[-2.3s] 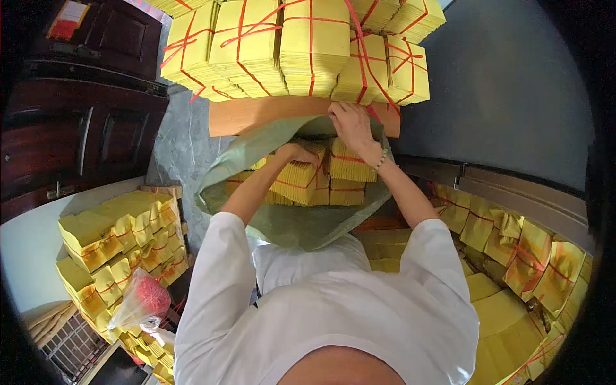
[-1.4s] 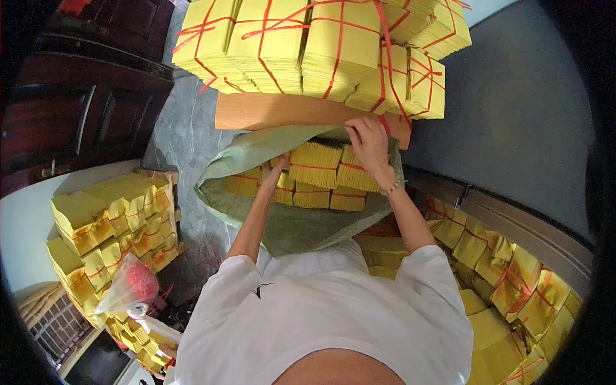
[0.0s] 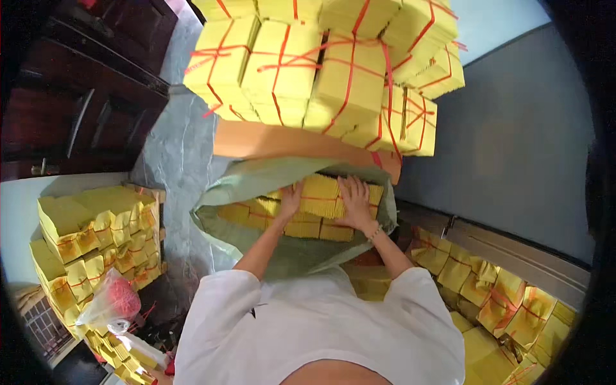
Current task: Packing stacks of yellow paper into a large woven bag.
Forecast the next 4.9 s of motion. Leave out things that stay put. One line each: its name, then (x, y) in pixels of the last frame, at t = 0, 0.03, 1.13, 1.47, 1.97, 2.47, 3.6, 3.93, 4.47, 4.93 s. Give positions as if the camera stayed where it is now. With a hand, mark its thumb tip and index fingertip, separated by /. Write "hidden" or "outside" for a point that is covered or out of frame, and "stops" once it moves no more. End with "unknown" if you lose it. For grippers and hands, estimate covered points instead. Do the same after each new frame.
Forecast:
green woven bag: (294, 223) (294, 223) (294, 223) (294, 223) (294, 223) (294, 223) (294, 223) (294, 223) (294, 223) (283, 211)
yellow paper bundle tied with red ribbon: (424, 27) (424, 27) (411, 15) (414, 14) (416, 32) (417, 32) (263, 196) (231, 224) (231, 249) (263, 225)
left hand: (303, 181)/(291, 172) (303, 180)/(292, 172) (290, 212)/(290, 200) (289, 213)/(287, 200) (293, 215)/(292, 200) (292, 217)/(290, 201) (259, 277)/(237, 241) (225, 267)/(217, 246) (211, 272)/(186, 263) (261, 242)/(215, 204)
right hand: (335, 220)/(343, 178) (335, 220)/(343, 178) (441, 15)/(422, 23) (445, 12)/(427, 20) (452, 46)/(435, 49) (449, 46)/(418, 44) (290, 248)/(274, 226) (243, 262)/(254, 235) (285, 209)/(279, 200) (272, 153)/(269, 150)

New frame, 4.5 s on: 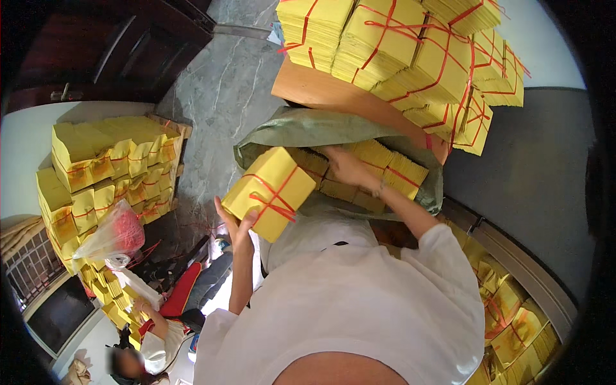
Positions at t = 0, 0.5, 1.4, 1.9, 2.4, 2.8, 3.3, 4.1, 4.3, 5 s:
green woven bag: (339, 164) (342, 165) (345, 166) (333, 166) (335, 157) (330, 155) (330, 152) (340, 159) (347, 161) (335, 166)
yellow paper bundle tied with red ribbon: (269, 193) (311, 174) (302, 142) (299, 145) (294, 149) (295, 148) (291, 146) (284, 144) (289, 144) (270, 134)
left hand: (249, 213)/(217, 201) (309, 191)/(271, 142) (296, 140)/(273, 111) (240, 123)/(242, 125) (266, 139)/(255, 129) (263, 131)/(260, 129) (258, 122)/(255, 123) (253, 120)/(251, 119) (258, 120)/(255, 118) (251, 117)/(249, 109)
right hand: (332, 164)/(328, 154) (337, 105)/(332, 102) (309, 148)/(329, 134) (295, 140)/(336, 129) (294, 130)/(322, 124) (298, 133)/(323, 130) (305, 127)/(300, 127) (307, 127)/(292, 133) (310, 132)/(297, 140) (427, 84)/(420, 81)

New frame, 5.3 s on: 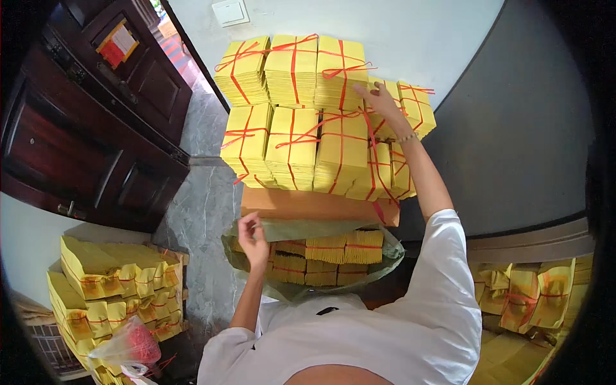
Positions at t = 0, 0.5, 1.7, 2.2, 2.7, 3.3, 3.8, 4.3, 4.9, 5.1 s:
green woven bag: (313, 260) (313, 260) (313, 260) (313, 260) (313, 260) (313, 260) (313, 260) (313, 260) (293, 256) (294, 256)
yellow paper bundle tied with red ribbon: (342, 74) (341, 72) (365, 98) (369, 125) (344, 216) (295, 278) (291, 275) (283, 280) stops
left hand: (257, 224)/(254, 217) (301, 167)/(303, 162) (346, 135)/(357, 136) (360, 155)/(355, 151) (329, 264)/(296, 223) (275, 285)/(295, 273) (273, 278)/(298, 270) (266, 284)/(288, 272) (262, 284)/(274, 280) (260, 289)/(244, 288)
right hand: (354, 90)/(372, 86) (352, 81)/(363, 73) (411, 98)/(395, 91) (419, 119)/(397, 119) (409, 226)/(400, 203) (311, 272)/(319, 262) (303, 269)/(308, 260) (308, 290)/(275, 270) (295, 279)/(262, 278) (295, 279)/(261, 279)

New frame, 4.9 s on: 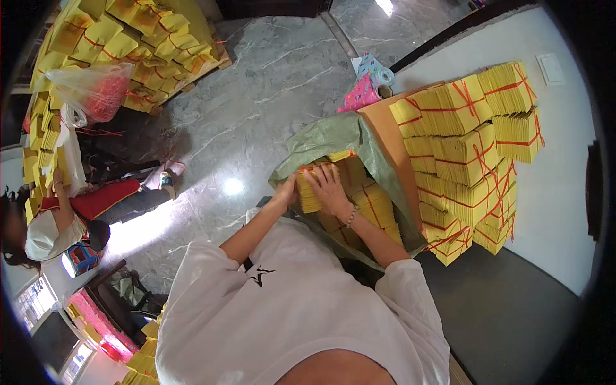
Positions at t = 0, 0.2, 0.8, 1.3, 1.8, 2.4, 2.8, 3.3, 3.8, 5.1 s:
green woven bag: (348, 188) (350, 190) (343, 192) (341, 193) (342, 190) (343, 187) (346, 185) (341, 188) (344, 191) (365, 204)
yellow paper bundle tied with red ribbon: (316, 188) (315, 188) (315, 178) (308, 164) (307, 162) (306, 163) (307, 172) (303, 159) (293, 156) (325, 152)
left hand: (297, 172)/(301, 178) (287, 172)/(276, 154) (263, 170)/(266, 161) (269, 166)/(273, 165) (263, 162)/(268, 165) (266, 173)/(268, 170) (279, 155)/(276, 139) (262, 164)/(260, 161) (273, 140)/(281, 129) (435, 165)/(450, 154)
right hand: (321, 200)/(307, 171) (321, 201)/(306, 171) (326, 192)/(305, 167) (318, 172)/(295, 147) (311, 188)/(319, 170) (320, 159)/(306, 149) (320, 180)/(318, 173) (291, 167)/(299, 149) (287, 165)/(296, 144) (512, 165)/(517, 167)

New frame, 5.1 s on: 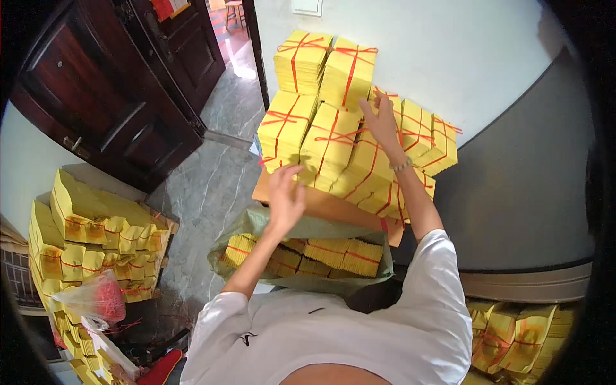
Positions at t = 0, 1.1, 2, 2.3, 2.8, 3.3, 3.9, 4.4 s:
yellow paper bundle tied with red ribbon: (347, 75) (343, 73) (350, 74) (361, 76) (362, 189) (284, 279) (283, 267) (287, 268)
left hand: (299, 186)/(298, 169) (325, 100)/(328, 104) (320, 86)/(327, 96) (332, 84)/(337, 90) (301, 188)/(326, 193) (262, 281)/(271, 277) (259, 262)/(281, 264) (264, 266)/(287, 266)
right hand: (360, 102)/(372, 95) (360, 76)/(358, 91) (375, 72)/(367, 79) (395, 81)/(383, 85) (411, 202)/(396, 191) (308, 291)/(307, 273) (308, 247)/(305, 241) (307, 238)/(309, 234)

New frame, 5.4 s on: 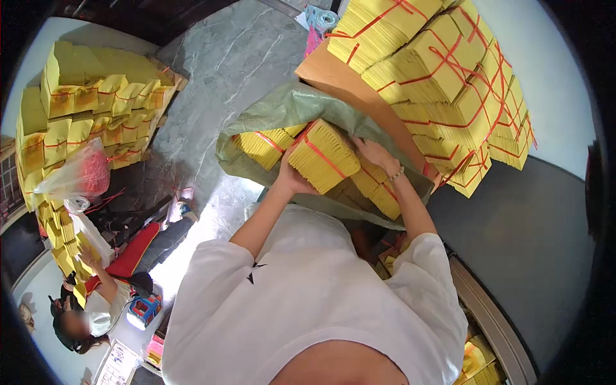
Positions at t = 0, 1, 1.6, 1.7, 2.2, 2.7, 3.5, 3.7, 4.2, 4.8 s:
yellow paper bundle tied with red ribbon: (323, 157) (329, 138) (330, 139) (329, 140) (325, 140) (328, 140) (330, 136) (327, 135) (330, 135) (347, 140)
left hand: (298, 142)/(325, 149) (304, 127)/(327, 120) (302, 125)/(327, 121) (300, 127)/(325, 123) (302, 139)/(319, 122) (309, 145)/(328, 140) (304, 141)/(308, 141) (298, 132)/(304, 131) (297, 133)/(309, 134) outside
right hand: (355, 142)/(352, 134) (342, 136)/(347, 129) (357, 88)/(344, 83) (338, 109)/(338, 96) (322, 123)/(332, 106) (367, 150)/(370, 141) (345, 152)/(357, 132) (343, 153)/(355, 132) (344, 160)/(352, 143) outside

